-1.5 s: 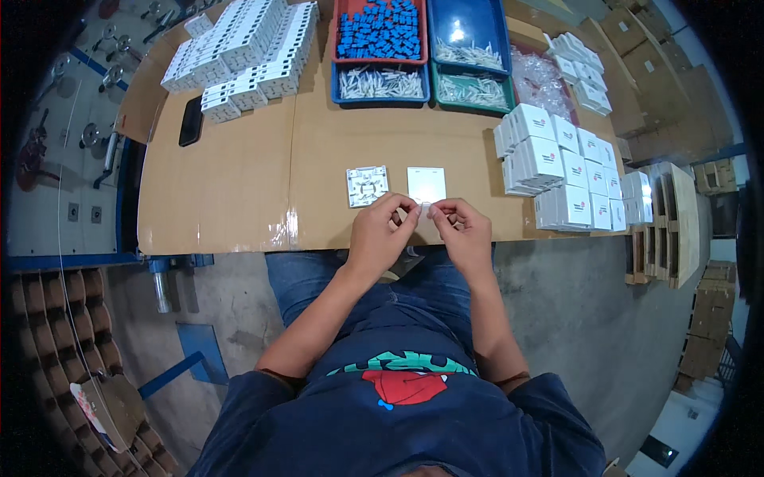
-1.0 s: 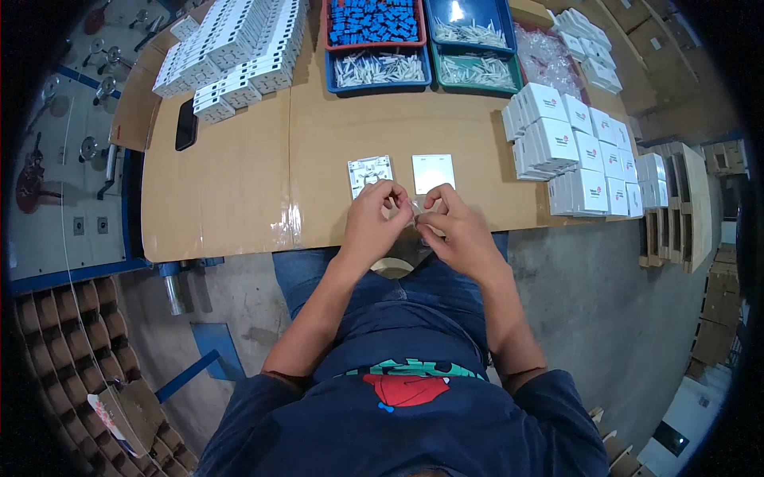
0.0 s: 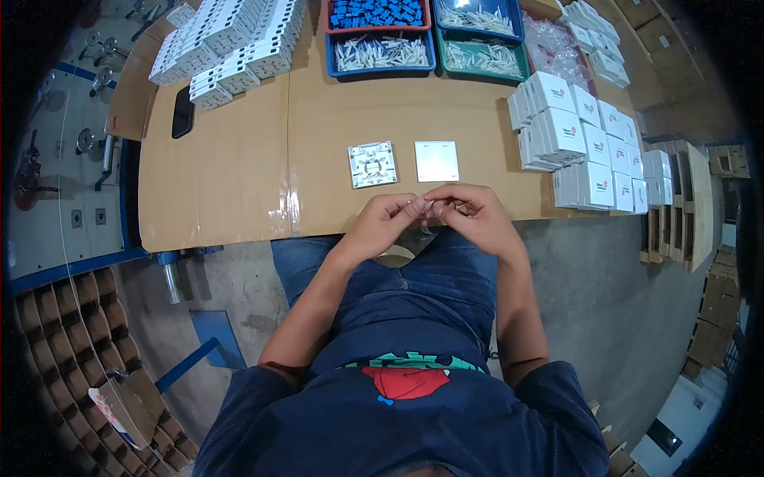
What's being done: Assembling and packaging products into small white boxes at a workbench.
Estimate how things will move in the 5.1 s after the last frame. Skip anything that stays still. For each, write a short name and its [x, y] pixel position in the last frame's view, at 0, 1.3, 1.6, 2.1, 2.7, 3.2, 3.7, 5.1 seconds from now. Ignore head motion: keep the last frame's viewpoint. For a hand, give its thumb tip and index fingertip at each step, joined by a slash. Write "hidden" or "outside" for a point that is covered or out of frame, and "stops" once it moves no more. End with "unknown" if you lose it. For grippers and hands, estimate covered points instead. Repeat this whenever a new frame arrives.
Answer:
small clear plastic bag: [426, 216] [414, 199] [380, 176] [346, 168] [356, 167] stops
left hand: [418, 196]/[431, 214] [420, 211]/[416, 186] [395, 194]/[388, 171] [358, 165]/[344, 157] [367, 169]/[351, 159] [368, 168]/[353, 158] [375, 165]/[360, 149] [375, 167]/[362, 157]
right hand: [437, 208]/[424, 201] [447, 202]/[433, 192] [462, 181]/[452, 172] [475, 62]/[472, 55] [469, 58]/[470, 54] [477, 60]/[478, 57] [433, 134]/[435, 126] [408, 51]/[409, 49]

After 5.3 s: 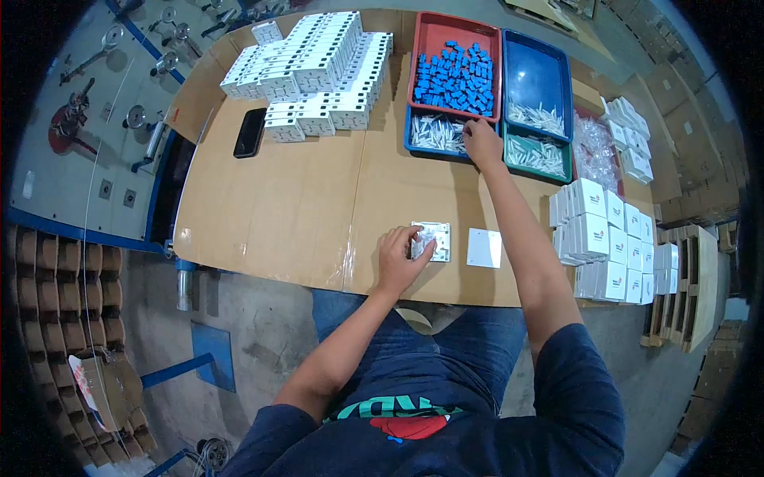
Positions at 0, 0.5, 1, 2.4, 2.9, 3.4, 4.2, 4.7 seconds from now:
small clear plastic bag: [420, 242] [421, 240] [419, 245] [414, 239] [415, 242] [420, 237] [427, 245] [438, 262]
small white plastic pin: [466, 130] [455, 207] [429, 231] hidden hidden hidden hidden hidden
small white plastic pin: hidden hidden hidden hidden [537, 109] [467, 214] [436, 235] hidden
left hand: [432, 244]/[421, 230] [430, 241]/[420, 226] [432, 246]/[426, 227] [424, 239]/[414, 228] [426, 243]/[417, 230] [431, 239]/[422, 224] [435, 253]/[433, 232] [447, 267]/[447, 247]
right hand: [466, 132]/[468, 128] [457, 205]/[458, 200] [431, 231]/[435, 231] [516, 113]/[521, 110] [535, 105]/[538, 106] [474, 213]/[474, 209] [438, 239]/[441, 237] [448, 256]/[450, 254]

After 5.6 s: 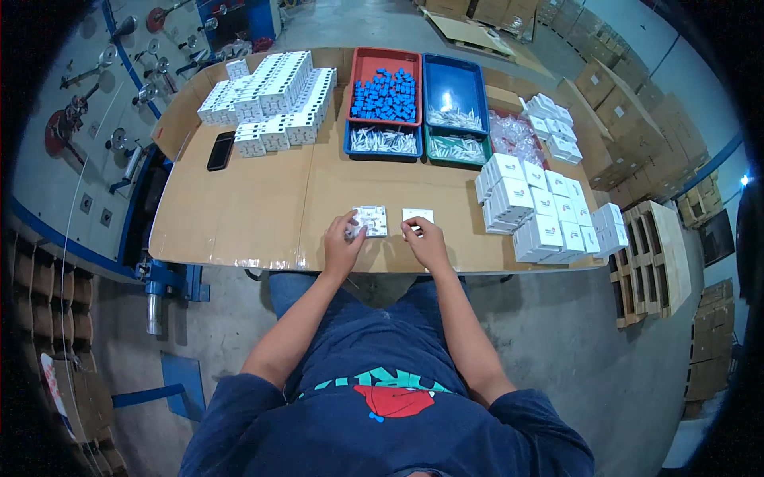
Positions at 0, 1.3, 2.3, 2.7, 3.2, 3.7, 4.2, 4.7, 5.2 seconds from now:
small plastic part: hidden [412, 139] [369, 226] hidden hidden hidden hidden hidden hidden
small white plastic pin: hidden hidden hidden hidden hidden [457, 150] [380, 214] [370, 221] hidden
right hand: [402, 226]/[403, 226] [404, 136]/[402, 134] [371, 229]/[370, 225] [401, 209]/[398, 203] [457, 153]/[458, 152] [452, 151]/[454, 151] [383, 213]/[382, 211] [375, 222]/[376, 218] [378, 215]/[377, 212]

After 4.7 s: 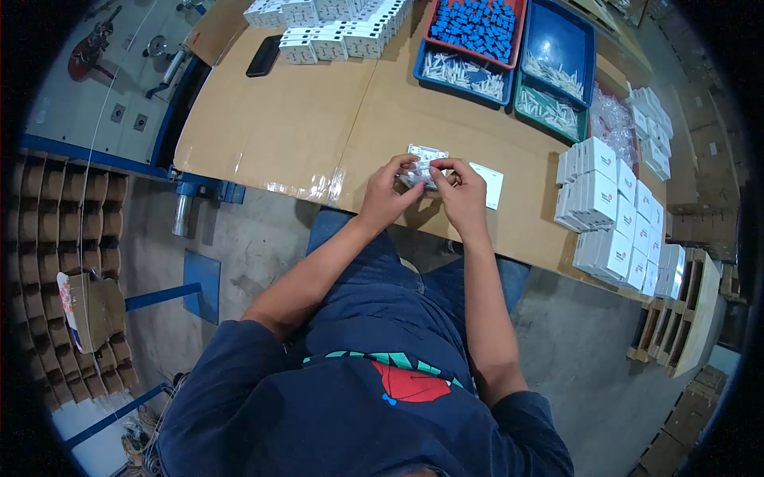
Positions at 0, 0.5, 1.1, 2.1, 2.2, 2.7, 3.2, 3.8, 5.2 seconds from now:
small clear plastic bag: [415, 174] [423, 171] [438, 155] [436, 154] [439, 155] [446, 159] [446, 163] [452, 164] [445, 169]
left hand: [421, 183]/[413, 158] [425, 183]/[422, 161] [427, 161]/[431, 149] [427, 161]/[427, 145] [430, 162]/[429, 145] [445, 180]/[442, 150] [444, 178]/[441, 154] [447, 175]/[443, 167] [444, 179]/[442, 157]
right hand: [432, 171]/[435, 166] [438, 165]/[438, 160] [447, 177]/[450, 165] [444, 173]/[447, 171] [445, 171]/[450, 166] [453, 170]/[456, 153] [454, 172]/[457, 161] [459, 170]/[462, 159] [458, 177]/[460, 165]

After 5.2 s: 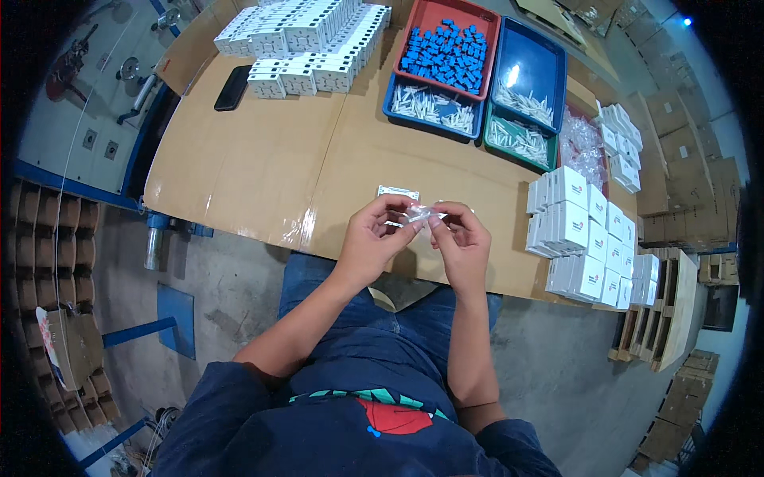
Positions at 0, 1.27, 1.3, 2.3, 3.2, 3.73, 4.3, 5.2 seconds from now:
left hand: [418, 225]/[415, 202] [410, 213]/[413, 203] [410, 214]/[412, 204] [406, 211]/[403, 201] [415, 222]/[409, 205] [419, 233]/[416, 215] [412, 218]/[413, 205] [416, 217]/[414, 202]

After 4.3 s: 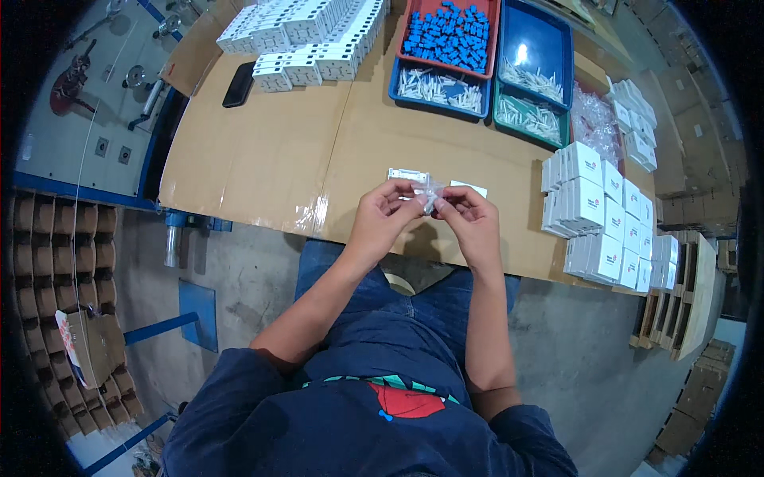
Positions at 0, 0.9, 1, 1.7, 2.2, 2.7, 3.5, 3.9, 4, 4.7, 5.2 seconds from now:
small clear plastic bag: [430, 194] [431, 189] [431, 188] [431, 190] [428, 190] [418, 191] [435, 188] [443, 184] [443, 185] [439, 189] [439, 191]
left hand: [420, 198]/[421, 185] [424, 196]/[422, 182] [424, 194]/[421, 180] [425, 206]/[420, 182] [428, 209]/[422, 184] [418, 205]/[415, 180] [427, 211]/[422, 184] [426, 206]/[420, 186] [427, 206]/[423, 188] [426, 206]/[423, 193] [421, 208]/[422, 198]

